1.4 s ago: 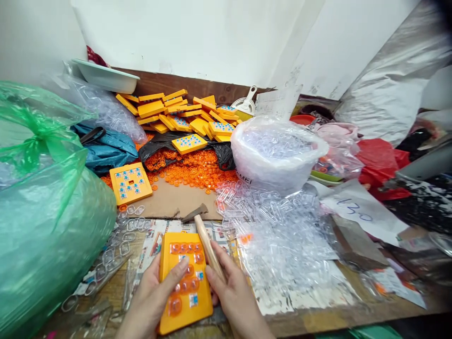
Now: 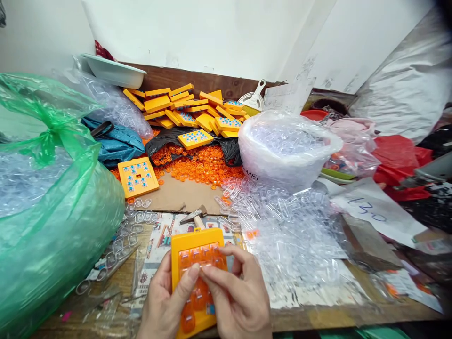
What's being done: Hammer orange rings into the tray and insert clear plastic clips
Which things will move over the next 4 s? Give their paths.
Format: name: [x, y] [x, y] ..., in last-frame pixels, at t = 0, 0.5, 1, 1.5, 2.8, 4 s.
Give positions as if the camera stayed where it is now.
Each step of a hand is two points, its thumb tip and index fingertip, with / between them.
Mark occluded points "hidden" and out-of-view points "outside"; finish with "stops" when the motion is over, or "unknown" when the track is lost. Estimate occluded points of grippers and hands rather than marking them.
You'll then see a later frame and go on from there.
yellow tray with orange buttons: [199, 281] [201, 281] [199, 273] [194, 259] [206, 266] [205, 265]
long clear plastic clip: [198, 269] [199, 271] [189, 250] [190, 244] [199, 250] [198, 246]
long clear plastic clip: hidden hidden [238, 204] [202, 283] [215, 291] [213, 287]
left hand: [199, 264]/[193, 250] [198, 265]/[192, 254] [192, 257]/[190, 240] [205, 290]/[198, 245] [207, 280]/[198, 246] [200, 268]/[197, 246]
right hand: [213, 274]/[203, 267] [202, 269]/[222, 251] [235, 203]/[236, 204] [211, 288]/[205, 284] unknown

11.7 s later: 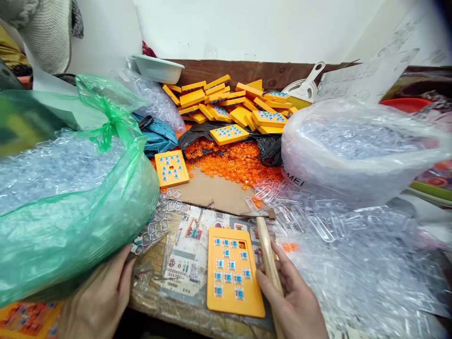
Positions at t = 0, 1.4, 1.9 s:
small blue and white switch: hidden [238, 295] [244, 244]
left hand: [130, 266]/[131, 243] [222, 282]/[214, 242] [228, 277]/[213, 232]
right hand: [260, 264]/[269, 243] [245, 301]/[237, 291] [248, 243]/[241, 244]

